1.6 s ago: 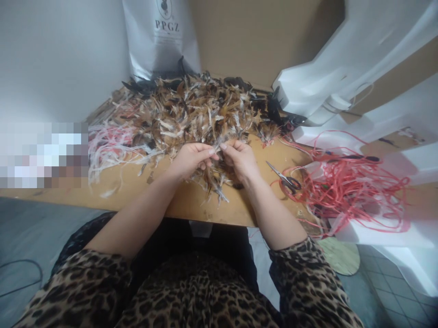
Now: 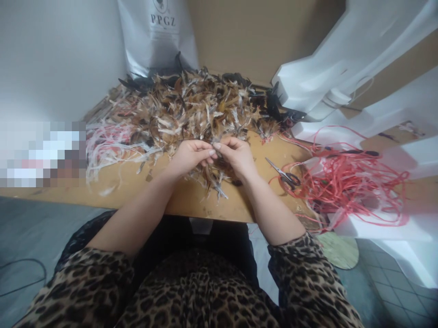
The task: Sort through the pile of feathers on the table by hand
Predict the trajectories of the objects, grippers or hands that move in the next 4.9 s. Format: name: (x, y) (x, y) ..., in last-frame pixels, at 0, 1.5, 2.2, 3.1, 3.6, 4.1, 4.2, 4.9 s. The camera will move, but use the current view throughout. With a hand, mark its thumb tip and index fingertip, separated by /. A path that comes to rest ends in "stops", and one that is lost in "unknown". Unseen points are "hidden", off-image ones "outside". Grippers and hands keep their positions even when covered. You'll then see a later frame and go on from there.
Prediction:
small bunch of brown and grey feathers: (216, 140) (205, 133) (205, 132) (203, 131) (209, 136) (212, 138) (214, 140) (202, 127)
brown feather with pale grey base: (218, 187) (218, 187) (218, 187) (218, 187) (221, 150) (222, 147) (222, 145) (226, 141)
left hand: (217, 153)/(215, 153) (209, 141)/(207, 144) (209, 139)/(204, 141) (207, 139)/(202, 140) (210, 147)/(208, 147) (213, 150)/(214, 150) (214, 152)/(214, 151) (205, 137)/(200, 140)
right hand: (214, 144)/(219, 149) (208, 181)/(215, 180) (213, 168)/(218, 169) (209, 176)/(213, 177) (229, 128)/(230, 138) (232, 125)/(229, 133) (234, 124)/(230, 132) (237, 122)/(235, 133)

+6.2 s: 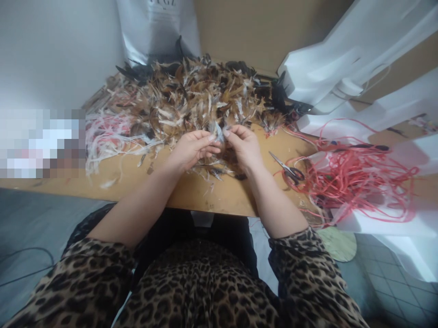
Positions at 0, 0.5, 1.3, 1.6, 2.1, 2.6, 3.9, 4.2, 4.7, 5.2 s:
small bunch of brown and grey feathers: (216, 128) (217, 130) (209, 119) (218, 130) (222, 134) (220, 128) (221, 128) (221, 127) (209, 116) (207, 118)
left hand: (217, 136)/(214, 140) (218, 140)/(217, 141) (211, 129)/(209, 132) (217, 139)/(212, 139) (220, 144)/(217, 144) (218, 141)/(216, 144) (224, 145)/(220, 146) (222, 141)/(218, 145) (213, 131)/(209, 138) (211, 132)/(210, 136)
right hand: (223, 129)/(228, 136) (221, 131)/(226, 136) (223, 141)/(229, 143) (223, 146)/(226, 147) (225, 139)/(229, 139) (228, 129)/(234, 122) (216, 135)/(224, 142) (217, 135)/(221, 140) (217, 163)/(214, 166) (222, 141)/(224, 142)

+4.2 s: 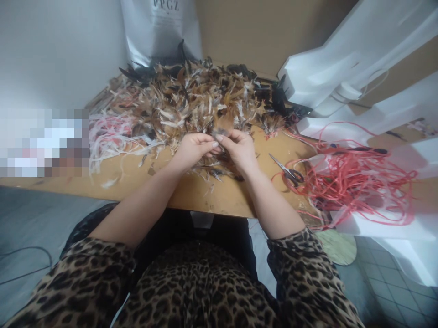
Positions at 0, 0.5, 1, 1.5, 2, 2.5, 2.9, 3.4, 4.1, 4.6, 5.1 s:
small bunch of brown and grey feathers: (221, 128) (210, 118) (208, 120) (214, 121) (221, 128) (221, 132) (217, 129) (215, 130) (218, 132) (212, 124) (211, 124)
left hand: (222, 142)/(218, 146) (213, 133)/(210, 139) (212, 134)/(210, 138) (218, 136)/(212, 141) (222, 143)/(217, 146) (219, 145)/(216, 147) (219, 142)/(213, 147) (217, 143)/(216, 145) (219, 148)/(218, 149) (216, 139)/(213, 143) (215, 137)/(212, 141)
right hand: (217, 136)/(221, 141) (217, 165)/(214, 167) (222, 142)/(224, 143) (220, 142)/(225, 139) (221, 147)/(220, 140) (220, 147)/(221, 142) (214, 141)/(219, 140) (218, 142)/(220, 143) (216, 142)/(221, 143) (217, 164)/(214, 166) (225, 137)/(231, 140)

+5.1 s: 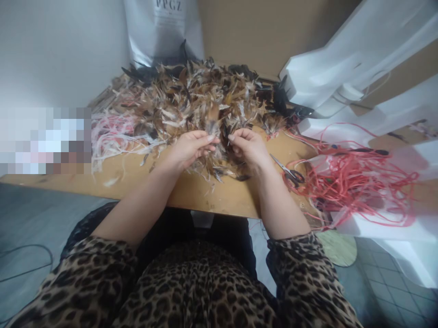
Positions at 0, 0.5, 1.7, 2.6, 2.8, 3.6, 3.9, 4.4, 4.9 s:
small bunch of brown and grey feathers: (213, 124) (216, 127) (220, 128) (221, 132) (218, 129) (210, 126) (215, 131) stops
left hand: (216, 137)/(213, 141) (216, 143)/(216, 143) (221, 141)/(219, 144) (222, 146)/(220, 149) (219, 142)/(217, 145) (212, 138)/(213, 140) (214, 143)/(214, 143) (220, 141)/(219, 145) (218, 140)/(217, 143)
right hand: (226, 137)/(233, 140) (222, 140)/(220, 137) (223, 135)/(232, 144) (217, 136)/(228, 145) (219, 143)/(224, 147) (228, 146)/(225, 148) (226, 141)/(224, 145) (223, 134)/(226, 142) (224, 133)/(230, 142)

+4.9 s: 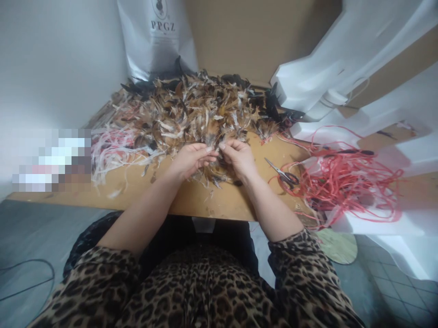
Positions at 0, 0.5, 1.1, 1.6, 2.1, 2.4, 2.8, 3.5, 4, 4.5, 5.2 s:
right hand: (219, 143)/(225, 150) (215, 145)/(220, 152) (236, 159)/(227, 159) (224, 151)/(226, 153) (231, 133)/(236, 143) (227, 134)/(233, 143) (221, 146)/(221, 145) (230, 141)/(233, 145) (217, 148)/(224, 150) (220, 146)/(222, 145) (219, 150)/(222, 152)

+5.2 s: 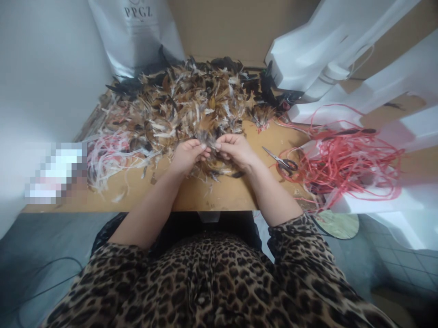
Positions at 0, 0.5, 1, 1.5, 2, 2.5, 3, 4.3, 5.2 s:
right hand: (212, 146)/(217, 147) (213, 140)/(217, 142) (210, 143)/(214, 144) (208, 145)/(214, 145) (208, 143)/(215, 145) (211, 143)/(217, 145) (212, 141)/(215, 140) (215, 155)/(220, 157) (223, 155)/(222, 156)

